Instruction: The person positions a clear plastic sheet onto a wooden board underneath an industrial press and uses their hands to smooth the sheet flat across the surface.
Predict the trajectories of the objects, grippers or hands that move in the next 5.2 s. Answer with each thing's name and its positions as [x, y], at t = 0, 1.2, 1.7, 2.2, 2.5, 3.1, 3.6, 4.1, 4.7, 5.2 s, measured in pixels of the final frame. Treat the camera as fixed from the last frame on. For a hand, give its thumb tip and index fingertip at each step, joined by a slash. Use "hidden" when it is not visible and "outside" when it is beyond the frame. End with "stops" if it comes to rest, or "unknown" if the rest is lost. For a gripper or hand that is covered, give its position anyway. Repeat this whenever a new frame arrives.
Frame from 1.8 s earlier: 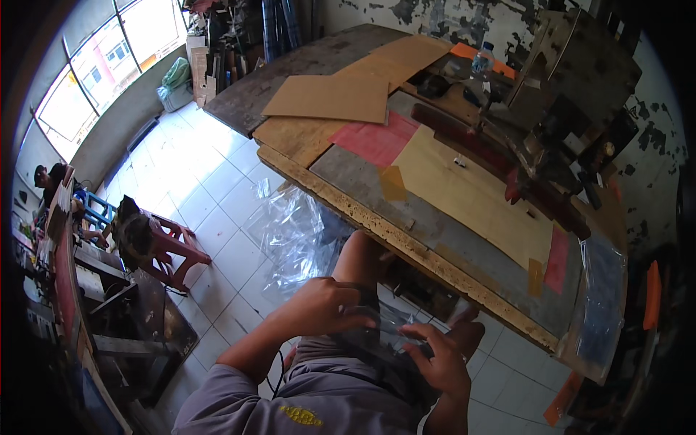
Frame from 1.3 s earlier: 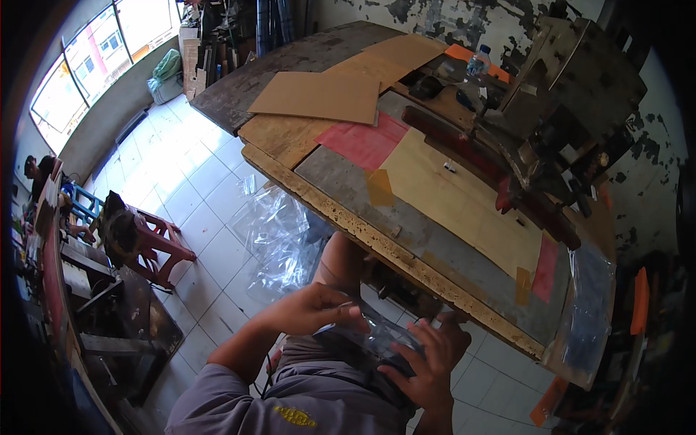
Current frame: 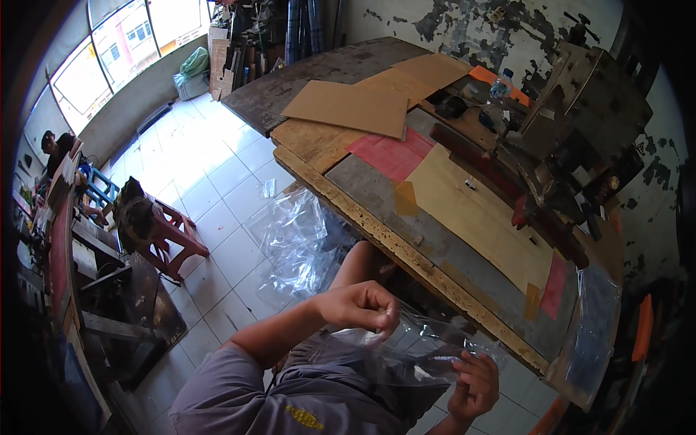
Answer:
clear plastic sheet: [413, 350] [449, 357] [455, 355] [449, 357] [445, 349] [440, 343] [441, 340] [455, 347] [452, 321] [457, 316]
left hand: [386, 322]/[380, 333] [453, 302]/[453, 316] [448, 325]/[451, 329] [450, 346]/[455, 347] [442, 350]/[450, 349] [439, 353]/[443, 349] [437, 360]/[443, 356] [437, 353]/[443, 350] [438, 290]/[435, 286] [443, 292]/[435, 287]
right hand: [462, 376]/[465, 376] [490, 374]/[498, 370] [492, 377]/[496, 376] [469, 390]/[483, 360] [443, 358]/[466, 341] [441, 356]/[461, 342] [441, 364]/[456, 351] [442, 369]/[459, 349] [587, 255]/[595, 251] [585, 227]/[598, 225]

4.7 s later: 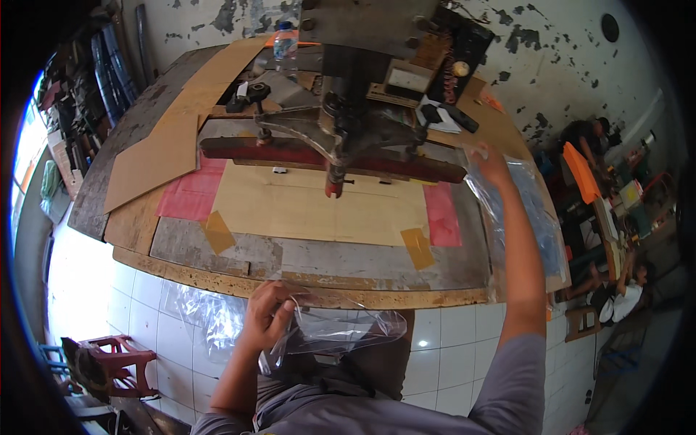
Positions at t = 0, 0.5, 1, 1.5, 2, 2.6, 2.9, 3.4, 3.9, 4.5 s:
clear plastic sheet: [332, 326] [333, 320] [336, 322] [338, 321] [337, 324] [337, 322] [332, 321] [333, 329] [325, 350] [331, 363]
left hand: [295, 306]/[293, 302] [302, 305]/[293, 303] [299, 305]/[290, 309] [302, 307]/[293, 300] [301, 308]/[294, 302] [299, 307]/[293, 302] [301, 305]/[295, 301] [298, 301]/[293, 300] [300, 338]/[307, 340] [293, 339]/[296, 334]
right hand: [473, 154]/[481, 145] [459, 125]/[475, 116] [459, 129]/[473, 119] [460, 129]/[475, 119] [461, 128]/[477, 117] [458, 128]/[478, 119] [465, 129]/[482, 121] [494, 182]/[486, 180] [328, 371]/[335, 345] [376, 355]/[379, 354]

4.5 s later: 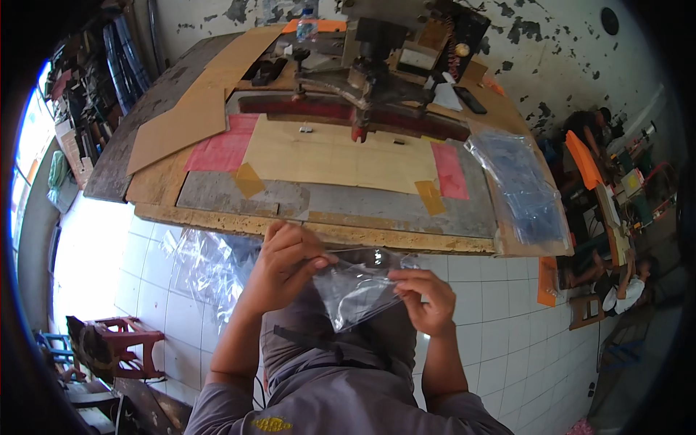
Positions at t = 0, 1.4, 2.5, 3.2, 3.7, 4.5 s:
clear plastic sheet: [357, 291] [360, 290] [358, 275] [359, 278] [365, 272] [345, 279]
left hand: [322, 264]/[325, 258] [342, 276]/[341, 257] [300, 222]/[298, 193] [303, 217]/[305, 197] [306, 207]/[303, 191] [271, 246]/[266, 229]
right hand: [398, 288]/[401, 283] [400, 266]/[401, 257] [451, 229]/[448, 226] [437, 224]/[437, 218] [446, 226]/[446, 221] [420, 252]/[415, 251]

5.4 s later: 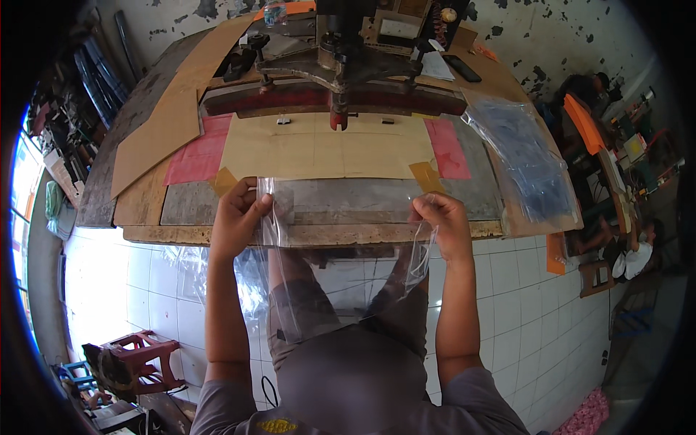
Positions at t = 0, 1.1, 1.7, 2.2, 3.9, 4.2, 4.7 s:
clear plastic sheet: [339, 259] [356, 272] [362, 278] [357, 274] [358, 254] stops
left hand: [269, 194]/[270, 184] [289, 233]/[283, 202] [292, 240]/[291, 214] [273, 227]/[270, 204] [275, 203]/[272, 185] stops
right hand: [417, 202]/[412, 207] [450, 233]/[453, 228] [454, 239]/[458, 232] [447, 231]/[446, 224] [432, 212]/[427, 206] [434, 212]/[428, 207] [439, 210]/[431, 209]

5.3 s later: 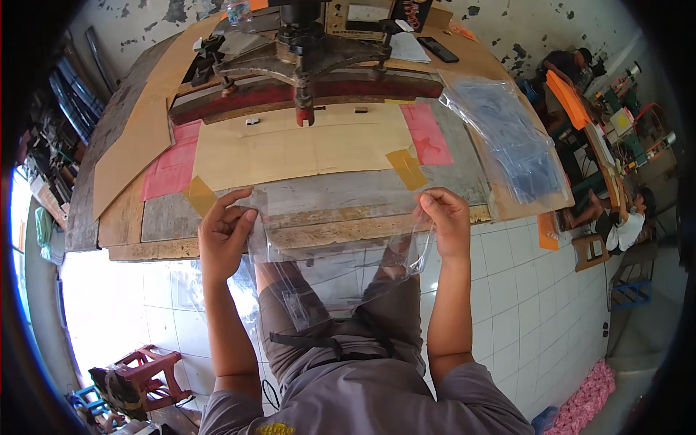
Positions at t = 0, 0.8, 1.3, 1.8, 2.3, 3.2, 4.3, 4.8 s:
clear plastic sheet: [335, 252] [336, 254] [337, 255] [335, 250] [334, 238] [331, 235] [321, 212] [321, 204]
left hand: [252, 212]/[246, 192] [253, 217]/[252, 198] [252, 210]/[249, 193] [249, 191]/[241, 173] [251, 164]/[255, 157] [253, 189]/[266, 172] [242, 168]/[251, 151] [241, 169]/[251, 150]
right hand: [424, 198]/[417, 199] [427, 196]/[422, 196] [424, 194]/[418, 194] [421, 170]/[418, 169] [386, 150]/[393, 141] [390, 160]/[392, 151] [378, 147]/[384, 138] [379, 149]/[386, 137]

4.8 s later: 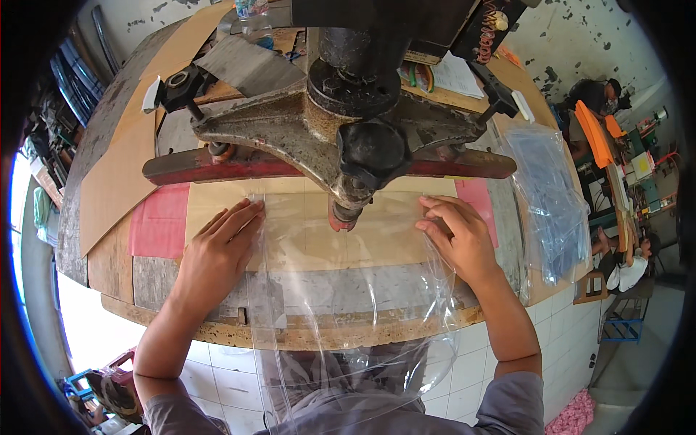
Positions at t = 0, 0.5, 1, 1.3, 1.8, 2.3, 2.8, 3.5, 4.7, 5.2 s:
clear plastic sheet: [348, 299] [340, 298] [337, 299] [336, 299] [336, 300] [340, 299] [349, 304] [353, 278] [350, 297] [348, 298]

